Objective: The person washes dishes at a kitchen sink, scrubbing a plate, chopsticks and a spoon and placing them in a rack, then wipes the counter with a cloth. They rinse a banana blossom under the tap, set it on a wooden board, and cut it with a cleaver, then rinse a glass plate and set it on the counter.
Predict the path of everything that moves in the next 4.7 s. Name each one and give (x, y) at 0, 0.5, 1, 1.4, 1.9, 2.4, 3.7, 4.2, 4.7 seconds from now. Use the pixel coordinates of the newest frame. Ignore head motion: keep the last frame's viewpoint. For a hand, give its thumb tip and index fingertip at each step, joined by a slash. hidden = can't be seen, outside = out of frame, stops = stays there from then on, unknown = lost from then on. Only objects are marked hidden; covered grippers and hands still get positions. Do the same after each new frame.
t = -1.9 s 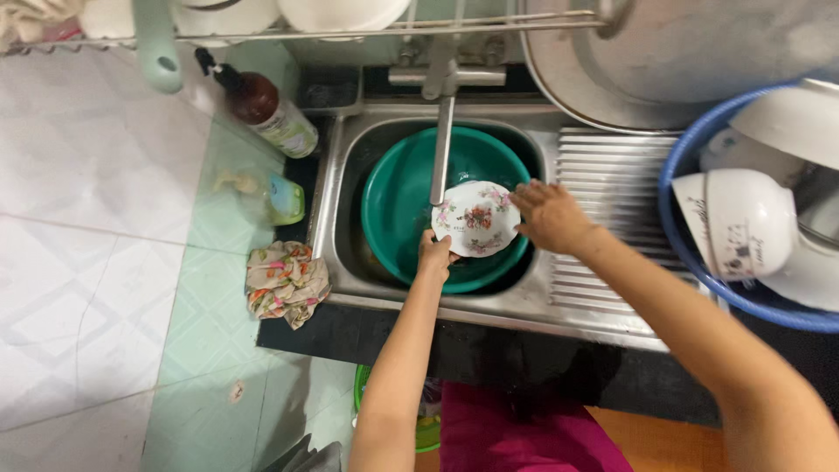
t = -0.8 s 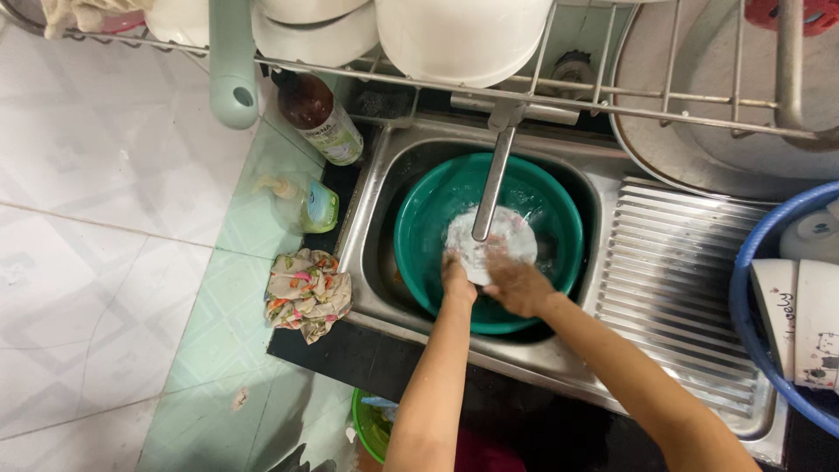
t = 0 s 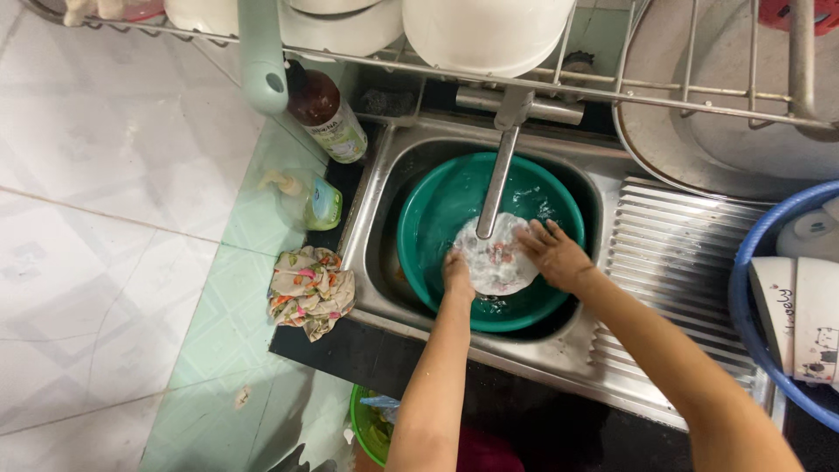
small white plate with floral pattern: (497, 253) (520, 231) (509, 239) (485, 233) (502, 249) (514, 253) outside outside outside
left hand: (456, 241)/(462, 234) (485, 233)/(490, 230) (462, 231)/(488, 224) (448, 231)/(458, 223) (472, 232)/(479, 229) (472, 235)/(497, 230) outside outside outside
right hand: (544, 265)/(519, 241) (528, 210)/(535, 196) (467, 244)/(469, 210) (492, 282)/(498, 239) (481, 250)/(490, 217) (539, 279)/(523, 253) outside outside outside

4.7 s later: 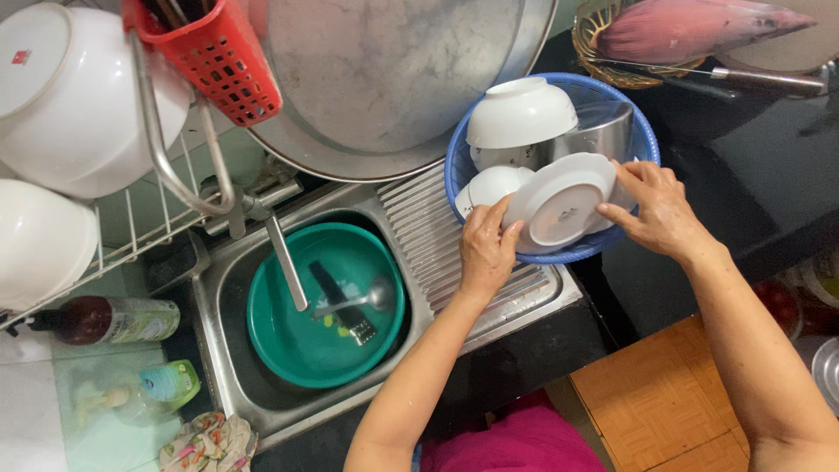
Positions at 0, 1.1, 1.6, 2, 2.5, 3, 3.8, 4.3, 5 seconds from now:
small white plate with floral pattern: (561, 205) (529, 202) (548, 185) (591, 85) (563, 77) (545, 90) (549, 111) (536, 113) hidden
left hand: (519, 226)/(511, 198) (484, 204)/(486, 196) (493, 176)/(496, 172) (499, 144)/(524, 136) (473, 205)/(479, 191) (461, 216)/(464, 202) (457, 230)/(444, 206) (396, 261)/(389, 246) (330, 327)/(305, 313)
right hand: (603, 211)/(609, 169) (578, 193)/(583, 155) (621, 232)/(566, 182) (632, 106)/(627, 93) (596, 75)/(607, 71) (599, 97)/(582, 76) (580, 115)/(573, 64) (574, 82)/(572, 58) (363, 312)/(348, 295)

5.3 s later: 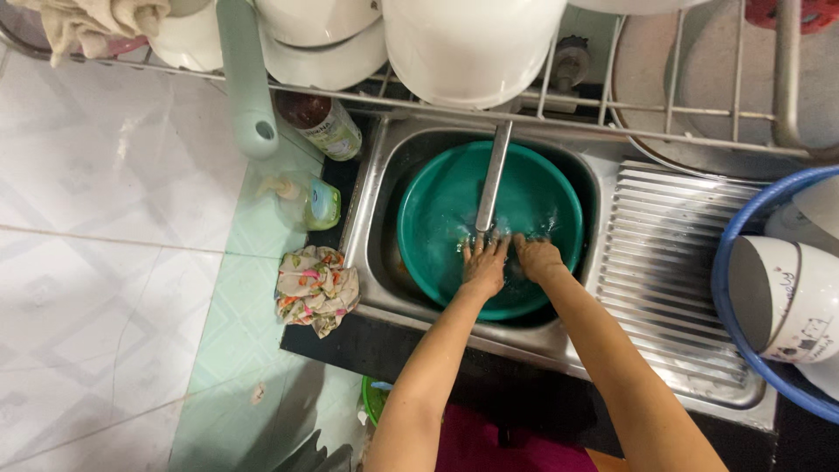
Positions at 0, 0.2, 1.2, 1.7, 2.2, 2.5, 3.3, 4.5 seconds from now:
metal ladle spoon: (507, 245) (505, 245) (511, 244) (522, 228) (499, 233) (501, 241) (786, 246) outside
left hand: (497, 267)/(508, 230) (496, 252)/(500, 242) (508, 239)/(502, 246) (520, 229)/(519, 225) (510, 211)/(504, 212) (505, 210)/(505, 209) (689, 225)/(709, 207) (521, 241)/(488, 215)
right hand: (520, 253)/(511, 234) (512, 249)/(514, 247) (505, 235)/(512, 228) (528, 203)/(527, 198) (496, 224)/(484, 236) (502, 279)/(498, 282) (772, 315)/(796, 286) (797, 304)/(801, 289)

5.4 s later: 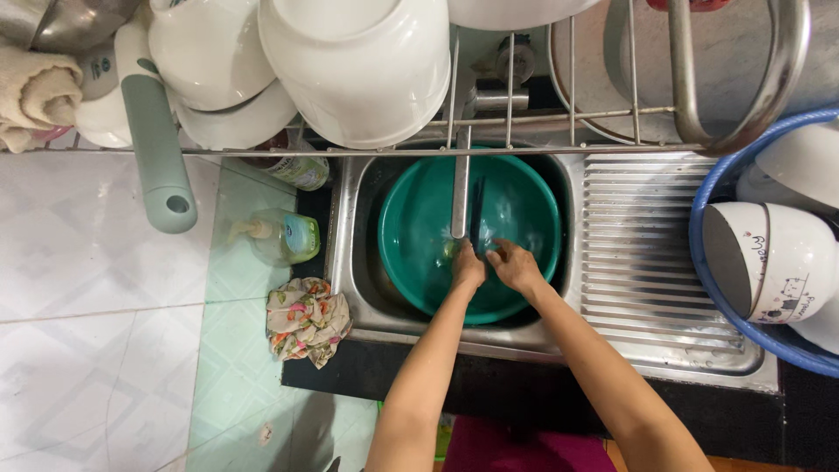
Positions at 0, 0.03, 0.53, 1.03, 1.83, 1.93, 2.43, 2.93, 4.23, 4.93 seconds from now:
bunch of black chopsticks: (476, 229) (478, 229) (499, 240) (509, 267) (516, 266) (513, 259) (529, 230) (538, 234) (476, 247) (471, 237)
left hand: (482, 244)/(472, 234) (484, 244)/(474, 234) (506, 253)/(506, 256) (502, 262)/(512, 284) (517, 271)/(522, 301) (522, 270)/(529, 288) (503, 257)/(527, 287) (491, 245)/(513, 239) (405, 232)/(433, 209) (404, 225)/(430, 206)
right hand: (483, 249)/(491, 233) (481, 245)/(492, 230) (496, 186)/(503, 174) (501, 193)/(480, 203) (518, 161)/(516, 209) (504, 166)/(488, 194) (539, 168)/(522, 182) (546, 174)/(520, 190) (395, 203)/(413, 185) (407, 205)/(414, 185)

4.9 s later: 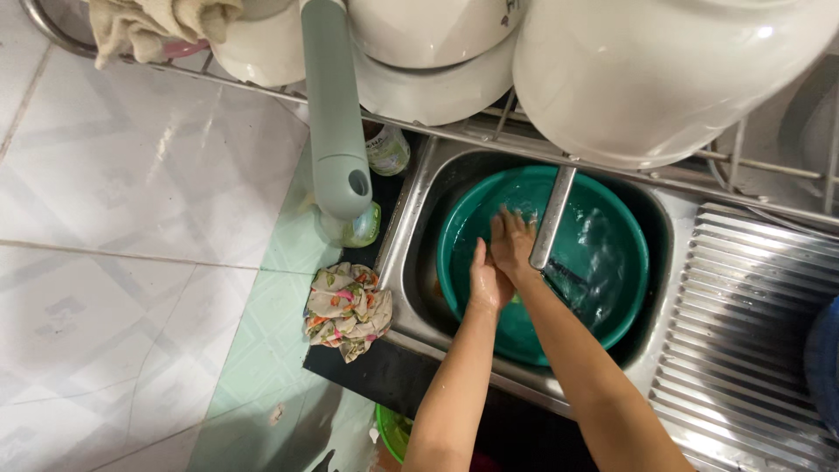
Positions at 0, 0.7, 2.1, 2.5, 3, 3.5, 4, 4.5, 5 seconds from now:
bunch of black chopsticks: (544, 267) (520, 263) (509, 244) (509, 245) (499, 250) (530, 241) (502, 255) (498, 252) (518, 250)
left hand: (476, 236)/(507, 223) (504, 236)/(510, 228) (529, 242)/(536, 239) (513, 237)/(534, 229) (477, 234)/(517, 223) (495, 236)/(546, 241) (508, 233)/(534, 232) (518, 237)/(533, 245) (553, 260)/(567, 259)
right hand: (486, 217)/(496, 196) (532, 288)/(540, 270) (561, 254)/(547, 260) (517, 243)/(528, 230) (490, 269)/(513, 243) (519, 256)/(530, 236) (549, 264)/(529, 258) (561, 247)/(528, 246) (480, 229)/(492, 196)

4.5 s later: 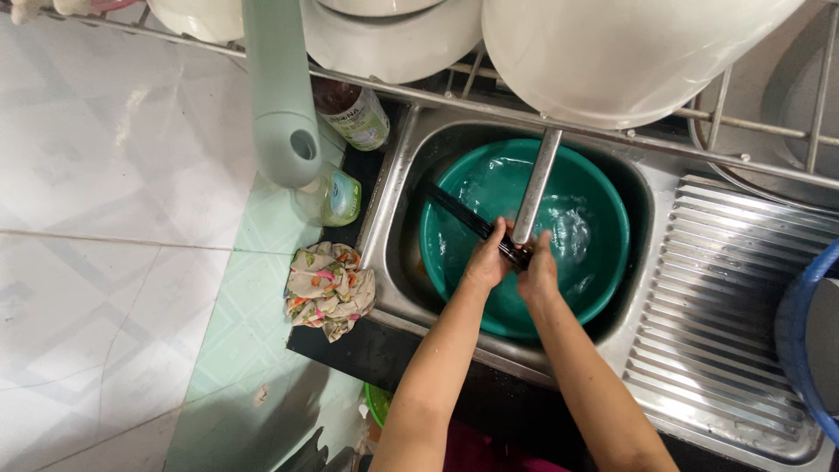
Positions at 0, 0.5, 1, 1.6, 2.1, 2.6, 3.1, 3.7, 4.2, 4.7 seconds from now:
bunch of black chopsticks: (481, 228) (501, 225) (524, 240) (533, 243) (529, 253) (501, 251) (506, 258) (569, 297) (671, 336) (773, 370)
left hand: (501, 213)/(516, 220) (535, 235)/(549, 234) (449, 212)/(483, 195) (462, 215)/(489, 201) (457, 212)/(489, 200) (465, 206)/(487, 201) (477, 218)/(488, 223) (594, 299)/(594, 291) (742, 361)/(746, 350) outside
right hand: (543, 222)/(511, 222) (463, 204)/(474, 170) (470, 219)/(472, 196) (472, 209)/(480, 187) (469, 228)/(481, 198) (486, 272)/(486, 238) (519, 278)/(524, 255) (552, 297)/(554, 283) (636, 349)/(643, 303) (718, 373)/(728, 318)

